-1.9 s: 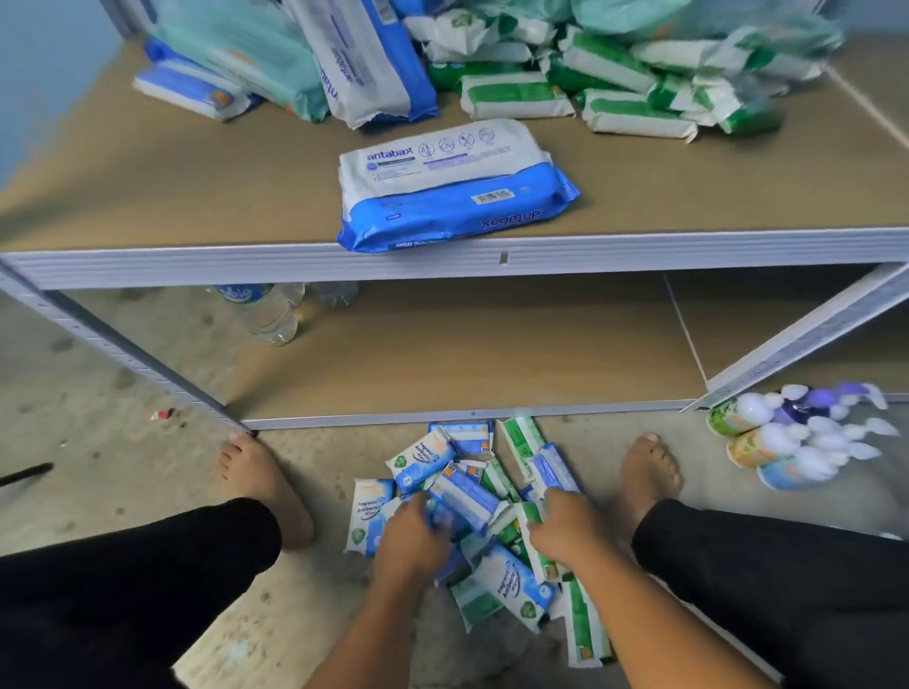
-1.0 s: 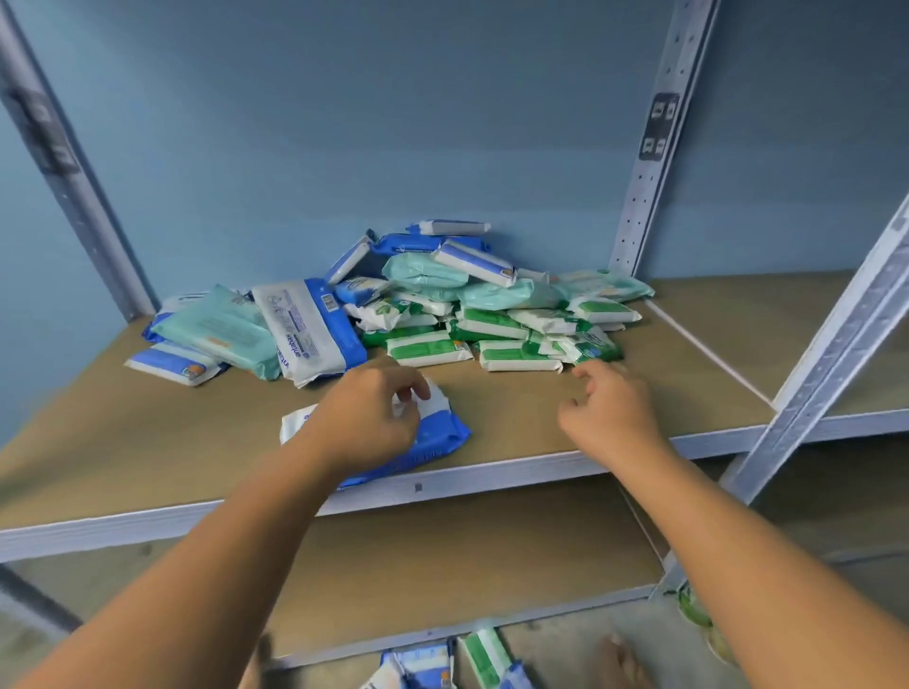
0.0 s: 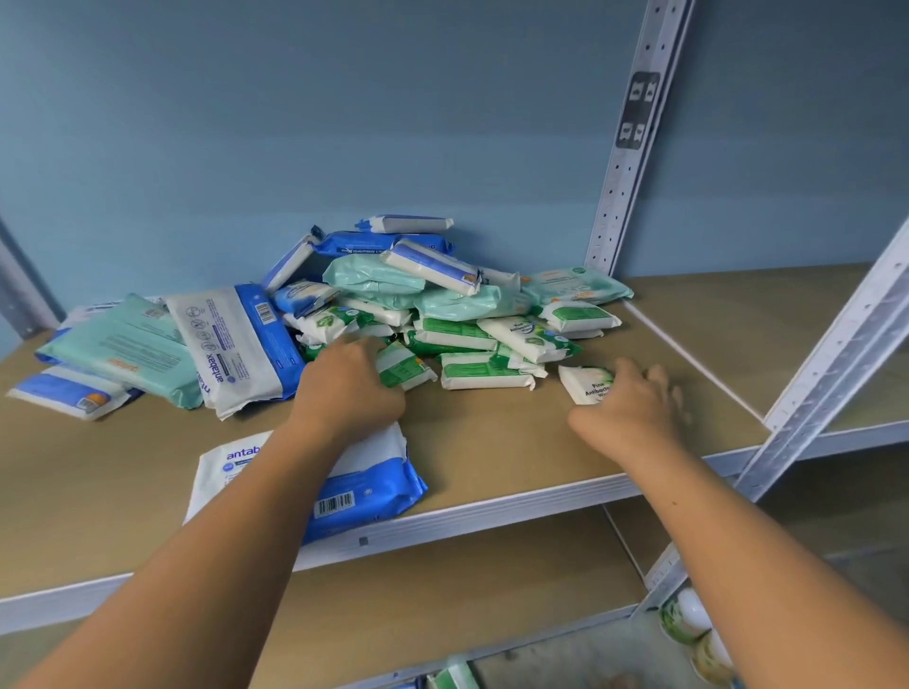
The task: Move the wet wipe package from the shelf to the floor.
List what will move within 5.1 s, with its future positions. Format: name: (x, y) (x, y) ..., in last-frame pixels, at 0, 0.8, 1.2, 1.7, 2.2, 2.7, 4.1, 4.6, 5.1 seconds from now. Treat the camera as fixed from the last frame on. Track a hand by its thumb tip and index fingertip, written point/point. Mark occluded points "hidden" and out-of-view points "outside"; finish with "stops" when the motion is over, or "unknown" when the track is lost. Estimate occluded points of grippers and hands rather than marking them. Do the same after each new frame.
small green wipe pack with white stripe: (401, 368) (494, 423) (531, 688) outside outside outside stops
small white and green wipe pack: (589, 384) (662, 457) (677, 673) outside outside outside hidden hidden hidden
small green wipe pack with white stripe: (486, 372) (486, 372) (486, 372) (486, 372) (486, 372) (486, 372) (491, 372) (492, 390) (504, 426)
small white and green wipe pack: (523, 338) (523, 338) (523, 338) (523, 338) (523, 338) (523, 338) (521, 337) (555, 371) (602, 405)
left hand: (395, 389)/(390, 363) (504, 473)/(476, 409) outside outside outside outside (478, 403)/(469, 348) (502, 409)/(460, 381) (515, 453)/(467, 436)
right hand: (584, 415)/(613, 377) (658, 484)/(681, 471) outside outside outside outside (529, 358)/(532, 338) (552, 399)/(579, 362) (591, 423)/(612, 418)

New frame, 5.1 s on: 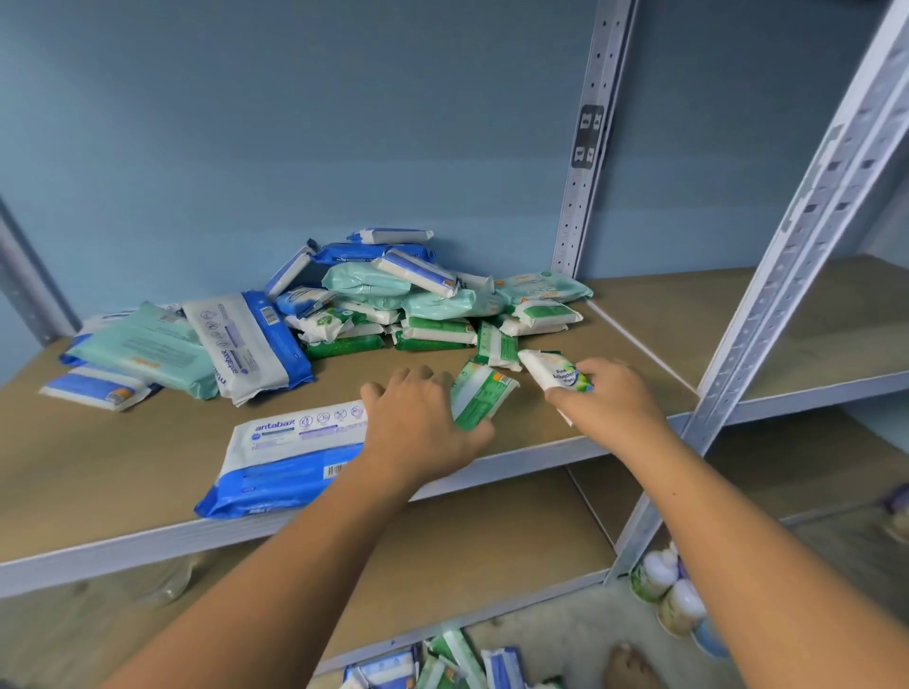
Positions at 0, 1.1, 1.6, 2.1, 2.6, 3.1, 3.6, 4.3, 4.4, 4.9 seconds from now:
small green wipe pack with white stripe: (479, 395) outside outside outside outside stops
small white and green wipe pack: (555, 375) outside outside outside outside stops
large blue and white Antabax wipe pack: (291, 457) (291, 457) (291, 457) (291, 457) (291, 457) (306, 459) (331, 408) (341, 424) (349, 437) outside
large blue and white Antabax wipe pack: (247, 345) (247, 345) (247, 345) (247, 345) (247, 345) (247, 345) (264, 362) (263, 380) (272, 383) (318, 629)
left hand: (488, 417)/(449, 407) outside outside outside (474, 588)/(486, 545) (232, 426)/(264, 387) (218, 377)/(278, 316) (242, 402)/(287, 344) (246, 410)/(282, 341) (319, 666)/(331, 524)
right hand: (550, 393)/(567, 389) outside/(571, 686) outside outside (533, 562)/(520, 546) (366, 424)/(379, 397) (324, 429)/(365, 367) (350, 444)/(384, 394) (357, 452)/(394, 399) (433, 634)/(488, 615)

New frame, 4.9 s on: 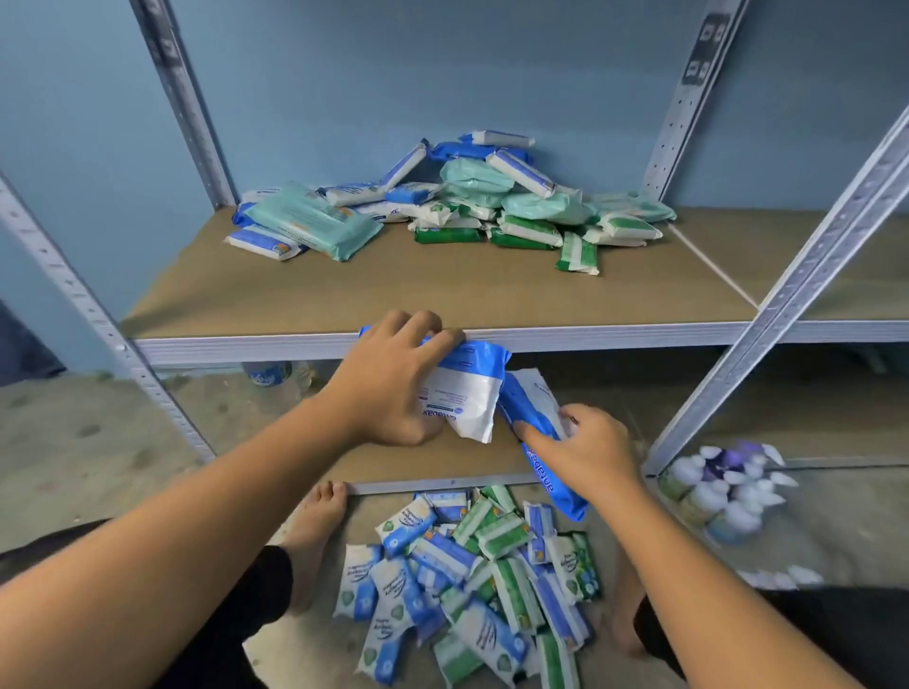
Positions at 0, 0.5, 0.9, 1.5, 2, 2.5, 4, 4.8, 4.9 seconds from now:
large blue and white Antabax wipe pack: (544, 438) (544, 581) (527, 544) (518, 549) stops
large blue and white Antabax wipe pack: (452, 384) (456, 557) (460, 563) (444, 563) stops
small blue and white wipe pack: (355, 193) (355, 193) (355, 193) (355, 193) (355, 193) (355, 193) (353, 194) (395, 287) (425, 355)
small blue and white wipe pack: (405, 165) (405, 165) (405, 165) (405, 165) (405, 165) (405, 165) hidden (473, 280) (494, 330)
left hand: (445, 414)/(455, 335) (469, 582)/(441, 525) (460, 605)/(443, 541) (462, 566)/(445, 510) (370, 361)/(379, 336) (280, 256)/(270, 235) (346, 199)/(329, 196) (395, 320)/(392, 284) (422, 387)/(414, 352)
right hand: (516, 420)/(552, 427) (526, 572)/(554, 589) (519, 613)/(544, 566) (507, 553)/(528, 524) (440, 349)/(441, 329) (364, 260)/(366, 233) (390, 208)/(406, 203) (472, 299)/(483, 273) (490, 347)/(503, 325)

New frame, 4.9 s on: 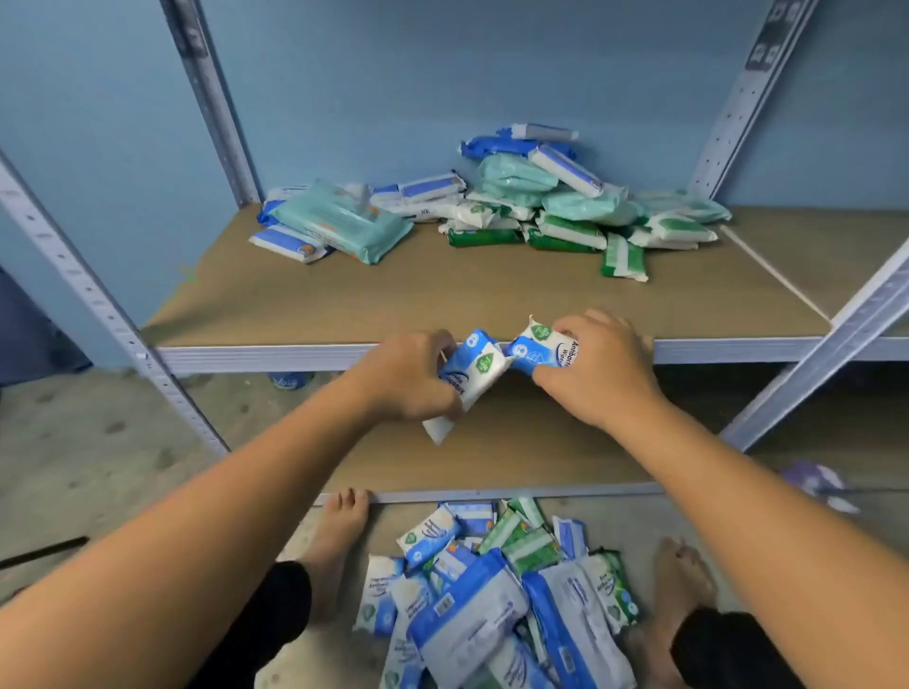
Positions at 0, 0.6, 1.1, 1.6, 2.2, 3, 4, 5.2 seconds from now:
small blue and white wipe pack: (467, 376) (425, 576) (420, 581) stops
small blue and white wipe pack: (543, 348) (542, 596) (531, 648) (529, 662) stops
small white and green wipe pack: (474, 214) (474, 214) (474, 214) (474, 214) (474, 214) (482, 220) (542, 231) (593, 256)
bunch of small green wipe packs: (625, 259) (625, 259) (625, 259) (625, 259) (625, 259) (617, 248) (663, 252) (657, 295)
left hand: (462, 409)/(451, 368) (435, 604)/(407, 570) (422, 614)/(425, 584) (453, 579)/(455, 558) (509, 317)/(518, 310) (464, 239)/(470, 190) (549, 238)/(526, 233) (602, 259)/(561, 267)
right hand: (536, 366)/(549, 340) (535, 614)/(559, 570) (526, 640)/(552, 623) (544, 580)/(559, 571) (642, 292)/(632, 287) (597, 263)/(611, 255) (685, 265)/(664, 244) (655, 298)/(658, 294)

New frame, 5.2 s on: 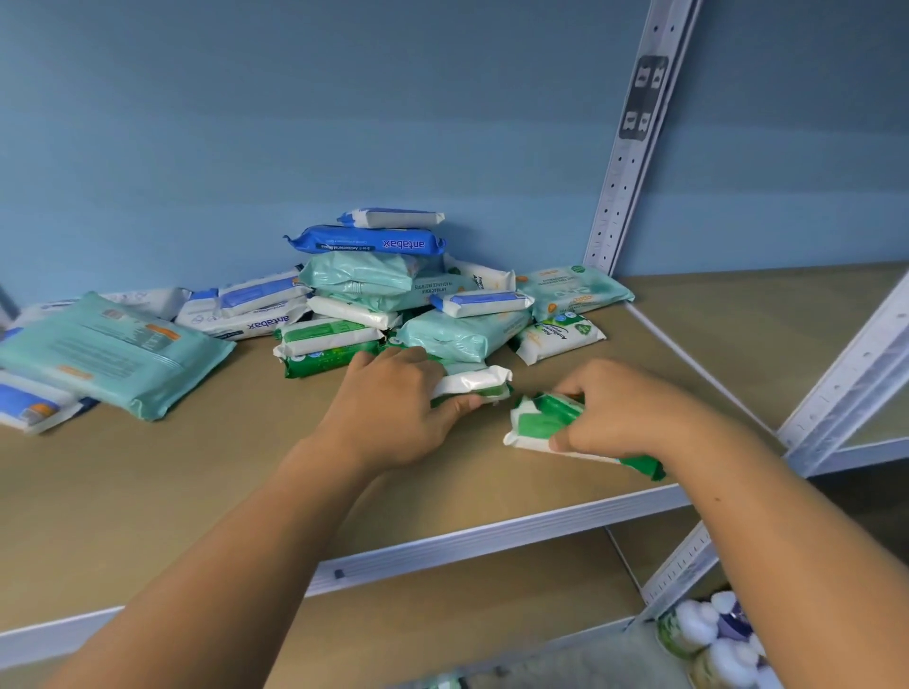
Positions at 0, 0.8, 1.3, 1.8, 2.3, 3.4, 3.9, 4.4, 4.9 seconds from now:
small white and green wipe pack: (469, 384) (447, 403) (475, 609) outside outside outside outside stops
bunch of small green wipe packs: (561, 428) (544, 439) (627, 639) outside outside outside outside stops
left hand: (477, 393)/(430, 398) (448, 428)/(424, 367) outside/(432, 602) outside outside outside outside (302, 688)/(334, 637) (327, 423)/(347, 386)
right hand: (556, 440)/(561, 430) (548, 486)/(564, 435) outside/(666, 651) outside outside outside outside (455, 669)/(463, 607) (461, 423)/(469, 369)

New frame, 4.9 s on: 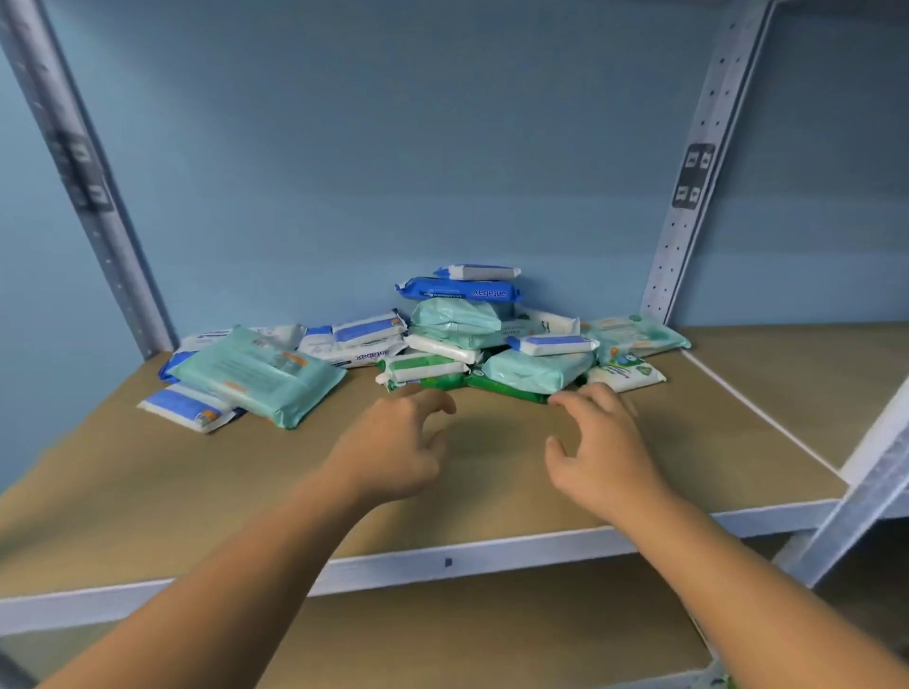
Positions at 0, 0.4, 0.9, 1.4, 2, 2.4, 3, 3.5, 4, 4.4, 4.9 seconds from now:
mint green wipe pack: (456, 315) (466, 314) (452, 305) (445, 400) (452, 434) (419, 518) hidden outside outside hidden hidden
mint green wipe pack with orange label: (537, 369) (520, 369) (547, 367) (568, 429) (559, 449) (586, 493) outside outside outside outside hidden
left hand: (441, 433)/(454, 405) (462, 348)/(461, 294) (421, 306)/(429, 287) (372, 420)/(404, 401) (476, 465)/(408, 399) (439, 526)/(390, 441) outside outside outside outside (402, 521)/(409, 486)
right hand: (548, 441)/(552, 397) (524, 390)/(526, 345) (559, 367)/(552, 351) (603, 471)/(592, 452) (518, 455)/(590, 396) (545, 517)/(604, 443) outside outside outside outside (505, 493)/(504, 458)

